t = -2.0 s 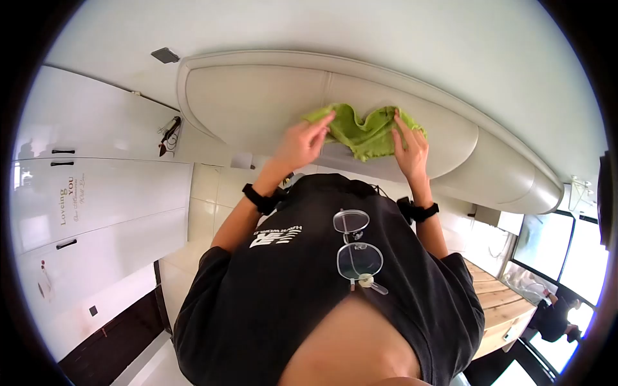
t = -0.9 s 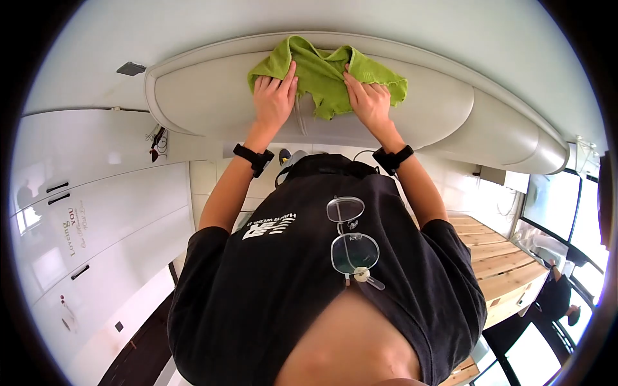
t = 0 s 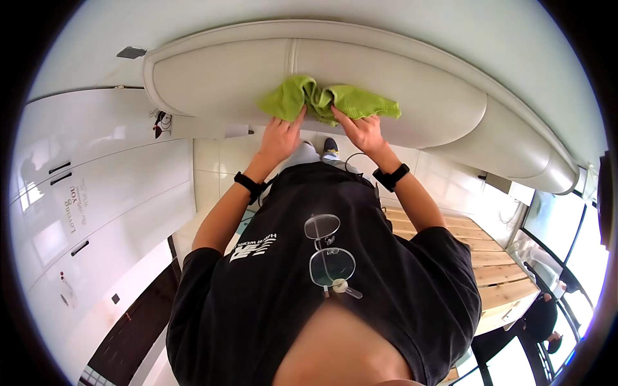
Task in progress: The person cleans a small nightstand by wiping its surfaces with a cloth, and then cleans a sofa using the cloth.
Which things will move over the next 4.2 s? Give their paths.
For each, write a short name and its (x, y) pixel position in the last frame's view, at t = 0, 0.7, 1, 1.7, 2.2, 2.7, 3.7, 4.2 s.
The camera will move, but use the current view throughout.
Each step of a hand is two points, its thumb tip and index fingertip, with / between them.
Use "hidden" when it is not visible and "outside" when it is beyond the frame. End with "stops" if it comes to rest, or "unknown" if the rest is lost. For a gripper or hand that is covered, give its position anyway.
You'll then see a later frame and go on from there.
green cleaning cloth: (323, 101) (350, 93) (346, 61) (353, 65) (367, 83) (371, 117) (448, 98) (438, 102)
left hand: (296, 125)/(305, 104) (299, 103)/(300, 77) (310, 65)/(302, 40) (317, 66)/(321, 46) (351, 88)/(355, 68) (359, 138)/(358, 119) (432, 93)/(429, 68) (434, 104)/(437, 86)
right hand: (344, 113)/(335, 104) (391, 89)/(391, 77) (381, 71)/(391, 56) (383, 74)/(382, 66) (384, 106)/(377, 94) (390, 140)/(381, 131) (460, 106)/(474, 87) (452, 117)/(452, 104)

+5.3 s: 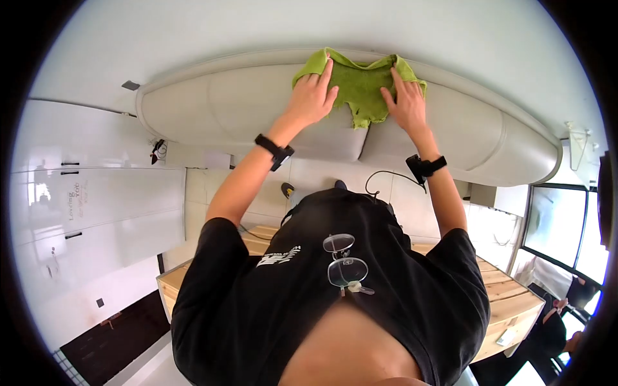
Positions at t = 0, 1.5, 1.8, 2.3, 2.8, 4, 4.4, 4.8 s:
green cleaning cloth: (360, 87) (236, 154) (212, 173) (232, 95) (263, 64) (213, 65) (242, 61) (359, 59)
left hand: (334, 91)/(332, 64) (203, 177)/(199, 163) (178, 198)/(167, 187) (186, 121)/(194, 111) (246, 67)/(234, 48) (202, 74)/(192, 59) (237, 72)/(230, 52) (345, 72)/(341, 46)
right hand: (386, 86)/(394, 67) (277, 125)/(264, 125) (250, 106)/(236, 101) (274, 70)/(269, 48) (286, 57)/(296, 39) (219, 71)/(214, 53) (260, 59)/(258, 43) (391, 57)/(393, 41)

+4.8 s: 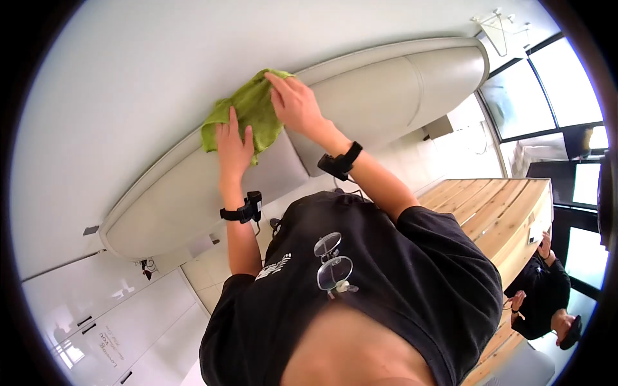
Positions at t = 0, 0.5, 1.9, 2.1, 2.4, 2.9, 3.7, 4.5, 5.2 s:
green cleaning cloth: (251, 108) (288, 89) (396, 59) (398, 60) (373, 59) (386, 62) (464, 49) (465, 48) (489, 77)
left hand: (248, 125)/(230, 104) (256, 112)/(233, 100) (386, 67)/(376, 44) (388, 68)/(379, 45) (359, 66)/(345, 51) (369, 71)/(357, 53) (460, 58)/(453, 41) (462, 58)/(459, 42) (493, 81)/(491, 76)
right hand: (274, 88)/(267, 73) (305, 72)/(309, 55) (399, 47)/(400, 43) (404, 46)/(404, 40) (378, 61)/(373, 46) (399, 55)/(392, 40) (472, 47)/(474, 37) (474, 46)/(474, 41) (491, 82)/(486, 74)

